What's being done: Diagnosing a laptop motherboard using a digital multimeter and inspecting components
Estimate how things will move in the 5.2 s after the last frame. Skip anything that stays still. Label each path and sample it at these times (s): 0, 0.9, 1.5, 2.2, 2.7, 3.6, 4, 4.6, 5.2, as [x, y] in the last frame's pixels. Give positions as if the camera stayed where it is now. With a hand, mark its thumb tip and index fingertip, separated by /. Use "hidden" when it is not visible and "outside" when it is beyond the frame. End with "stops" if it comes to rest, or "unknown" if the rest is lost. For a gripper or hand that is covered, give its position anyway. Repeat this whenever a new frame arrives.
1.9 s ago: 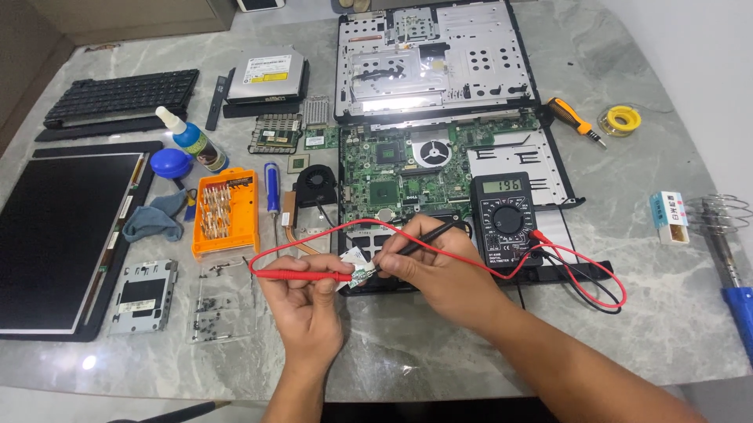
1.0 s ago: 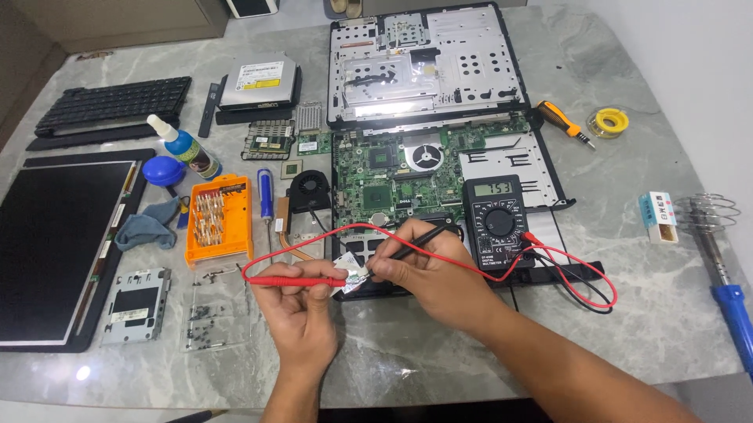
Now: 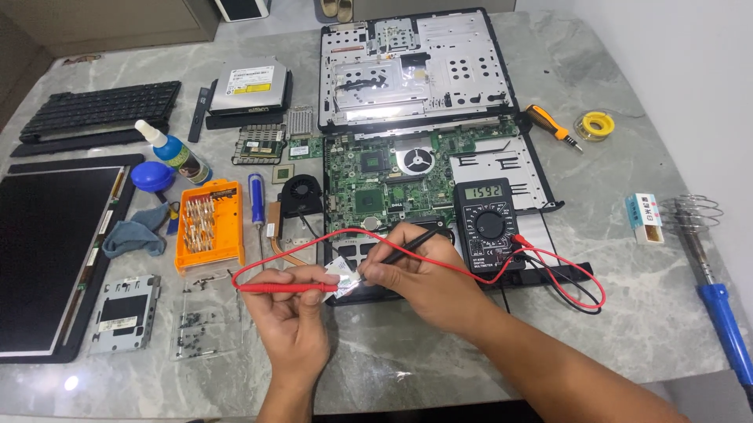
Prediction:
red multimeter probe: [289, 288] [291, 289] [289, 289] [288, 288] [291, 286] [308, 298] [319, 319] [362, 411] [371, 405]
black multimeter probe: [404, 249] [403, 249] [401, 251] [401, 251] [403, 250] [398, 254] [397, 268] [430, 335] [422, 372]
small circuit board with white label and cable: [345, 281] [345, 281] [343, 281] [344, 281] [344, 280] [355, 305] [358, 296] [383, 349] [349, 362]
left hand: [312, 289]/[288, 285] [314, 289]/[289, 284] [313, 290]/[288, 285] [313, 289]/[287, 284] [317, 288]/[290, 284] [328, 301]/[317, 289] [342, 316]/[338, 313] [386, 402]/[376, 403] outside/[379, 385]
right hand: [368, 269]/[380, 263] [367, 269]/[379, 263] [366, 269]/[378, 263] [365, 269]/[378, 265] [364, 269]/[377, 265] [376, 267]/[356, 247] [366, 279]/[357, 266] [396, 347]/[400, 341] [427, 393]/[421, 341]

